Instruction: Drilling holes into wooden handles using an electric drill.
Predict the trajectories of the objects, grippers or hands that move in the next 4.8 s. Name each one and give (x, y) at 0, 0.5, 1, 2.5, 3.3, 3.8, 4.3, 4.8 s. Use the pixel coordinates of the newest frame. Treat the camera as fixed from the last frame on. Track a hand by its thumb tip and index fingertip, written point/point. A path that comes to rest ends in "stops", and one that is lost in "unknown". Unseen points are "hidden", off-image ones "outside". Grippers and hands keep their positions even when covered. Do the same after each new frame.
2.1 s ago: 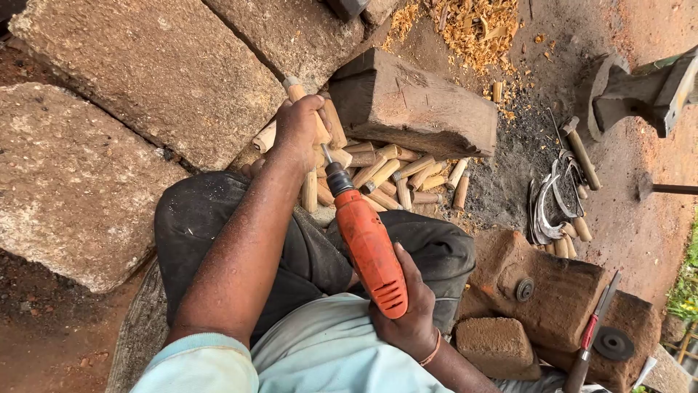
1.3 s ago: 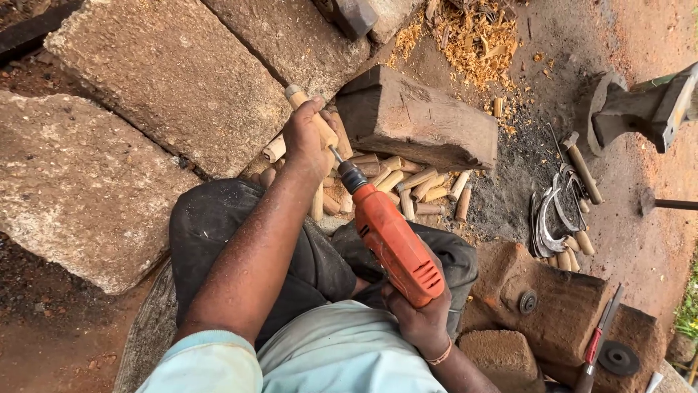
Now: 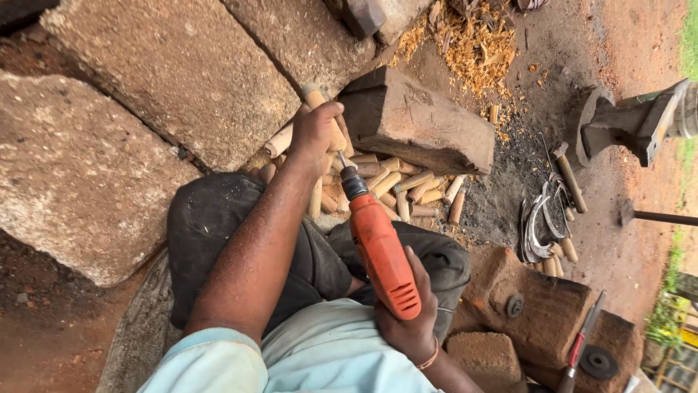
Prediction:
orange electric drill: (381, 248) (373, 250) (383, 239) (390, 227) (391, 245) (375, 241) (388, 232) (400, 225)
left hand: (338, 105)/(336, 114) (342, 108)/(335, 106) (335, 101)/(333, 106) (326, 96)/(324, 95) (333, 92)/(327, 91) (347, 104)/(341, 103) (342, 100)/(337, 102) (336, 98)/(330, 102)
right hand: (384, 295)/(411, 248) (370, 294)/(403, 250) (381, 280)/(403, 241) (386, 279)/(386, 262) (391, 298)/(417, 248) (377, 287)/(404, 240) (375, 278)/(392, 249) (388, 276)/(390, 249)

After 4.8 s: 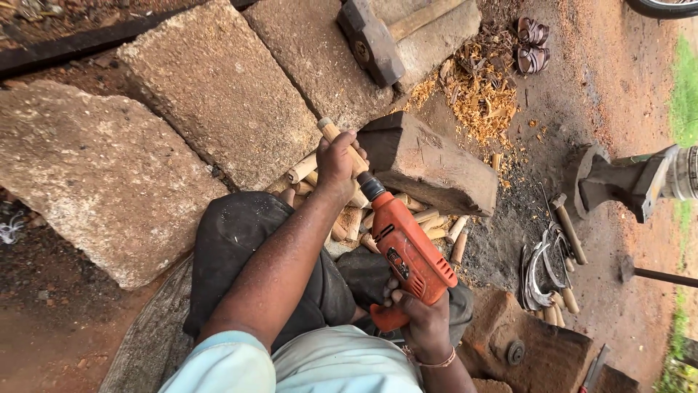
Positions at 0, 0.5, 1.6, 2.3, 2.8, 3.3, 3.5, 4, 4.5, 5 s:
orange electric drill: (409, 247) (430, 276) (474, 268) (465, 250) (464, 253) (444, 254) (437, 254) (446, 221) (461, 244) (451, 235)
tan wooden handle with metal ferrule: (344, 147) (321, 140) (490, 324) (355, 218) outside outside outside outside hidden hidden
left hand: (354, 132)/(347, 135) (327, 123)/(329, 127) (510, 331)/(533, 313) (364, 200)/(355, 191) (136, 375)/(94, 347) outside outside outside (107, 256)/(49, 242) (370, 308)/(348, 290)
right hand: (397, 295)/(399, 270) (420, 328)/(420, 291) (472, 300)/(459, 288) (461, 288)/(452, 265) (481, 238)/(468, 227) unknown

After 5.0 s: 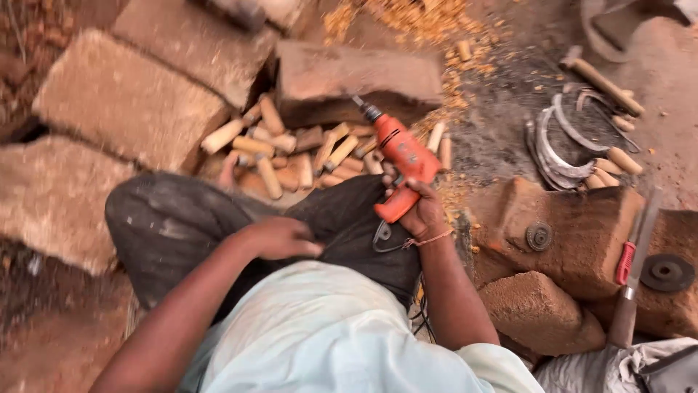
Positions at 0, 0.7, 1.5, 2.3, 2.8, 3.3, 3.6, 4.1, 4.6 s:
orange electric drill: (406, 154) (405, 146) (423, 163) (428, 164) (414, 194) (423, 174) (424, 175) (423, 176) (416, 188)
left hand: (318, 252)/(307, 243) (255, 148)/(243, 130) (270, 151)/(261, 134) (280, 148)/(275, 132) (278, 128)/(279, 111) (269, 172)/(264, 157) (272, 176)/(265, 161) (269, 180)/(263, 165) (333, 174)/(335, 167)
right hand: (411, 181)/(398, 163) (422, 178)/(403, 161) (432, 188)/(416, 172) (436, 176)/(425, 169) (420, 209)/(406, 200) (427, 199)/(416, 189) (429, 203)/(416, 188) (429, 205)/(417, 188) (422, 228)/(418, 195)

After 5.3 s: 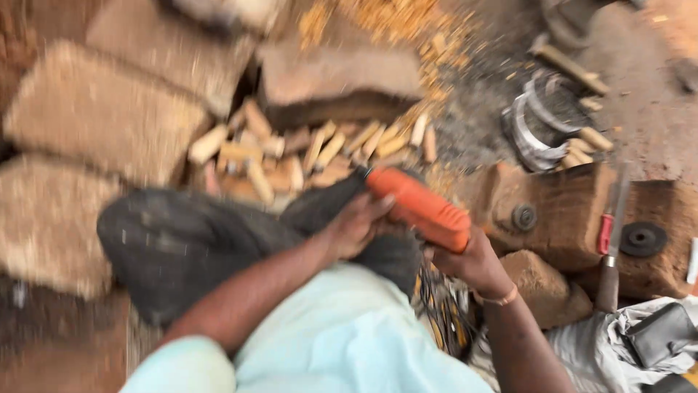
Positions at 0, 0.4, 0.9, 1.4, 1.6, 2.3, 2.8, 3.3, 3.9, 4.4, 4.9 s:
orange electric drill: (418, 207) (417, 180) (416, 178) (418, 187) (412, 178) (384, 199) (380, 192) (378, 189) (375, 189) (369, 185) (359, 186)
pale wooden handle with metal ferrule: (263, 143) (263, 143) (260, 139) (223, 82) (224, 87) (239, 99) (249, 103) (250, 102) (249, 101) (245, 106) (244, 105)
left hand: (388, 198)/(406, 193) (334, 198)/(329, 171) (284, 151)/(290, 133) (186, 76)/(191, 55) (190, 78)/(208, 70) (196, 75)/(211, 69) (206, 80)/(221, 75) (205, 80)/(221, 75) (205, 80)/(219, 74) (203, 85)/(216, 82) (209, 76)/(216, 79)
right hand: (430, 254)/(425, 223) (427, 217)/(419, 191) (429, 210)/(416, 188) (425, 220)/(416, 193) (415, 229)/(411, 196) (393, 250)/(400, 202) (390, 242)/(395, 197) (388, 240)/(392, 200) (387, 240)/(386, 208) (379, 230)/(374, 206) (364, 231)/(367, 198)

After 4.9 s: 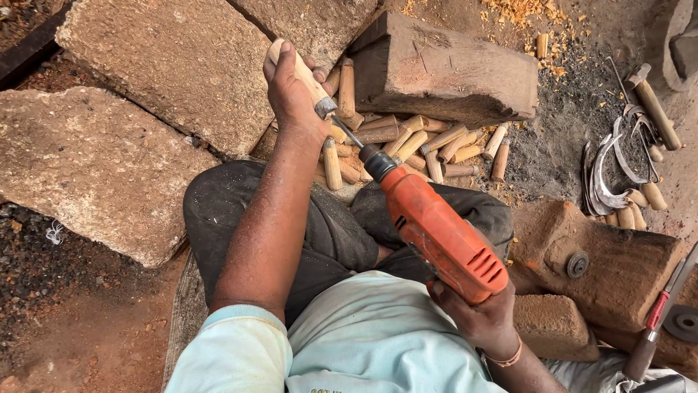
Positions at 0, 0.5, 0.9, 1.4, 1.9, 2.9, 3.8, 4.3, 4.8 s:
orange electric drill: (440, 231) (418, 235) (418, 237) (413, 235) (406, 238) (421, 370) (402, 229) (401, 226) (398, 231)
pale wooden handle with metal ferrule: (304, 79) (303, 81) (305, 82) (306, 82) (305, 87) (321, 121) (328, 105) (328, 91) (326, 91)
left hand: (285, 45)/(288, 46) (285, 49)/(285, 50) (290, 48)/(291, 50) (292, 50)/(295, 52) (291, 55)/(300, 62) (324, 77)/(332, 90) (331, 85)/(334, 93) (333, 70)/(336, 80) (332, 70)/(334, 80)
right hand: (437, 284)/(445, 248) (430, 289)/(454, 234) (429, 285)/(451, 236) (421, 283)/(443, 235) (419, 287)/(442, 240) outside (415, 282)/(434, 225) (402, 271)/(433, 221) (405, 274)/(433, 225)

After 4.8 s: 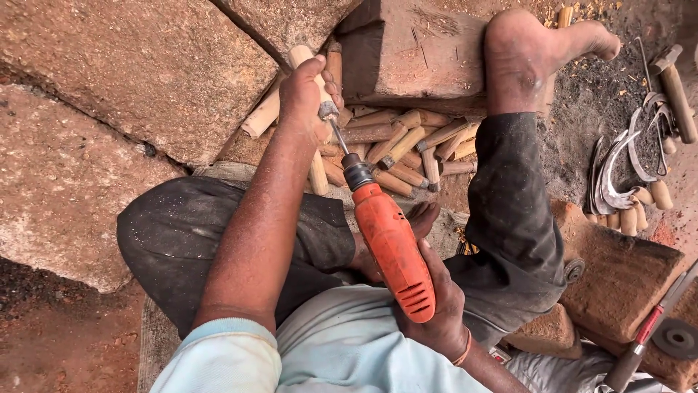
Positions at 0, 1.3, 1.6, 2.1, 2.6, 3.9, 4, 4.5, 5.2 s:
orange electric drill: (390, 246) (395, 221) (402, 227) (389, 228) (387, 226) (384, 219) stops
left hand: (320, 57)/(323, 68) (315, 63)/(320, 67) (324, 68)/(328, 75) (326, 72)/(328, 75) (327, 71)/(328, 76) (322, 66)/(327, 73) (323, 68)/(328, 73) (334, 77)/(335, 83) (334, 79)/(335, 88)
right hand: (396, 290)/(429, 243) (402, 269)/(427, 221) (401, 277)/(424, 232) (395, 270)/(419, 226) (391, 266)/(418, 224) (392, 264)/(415, 220) (395, 264)/(417, 216) stops

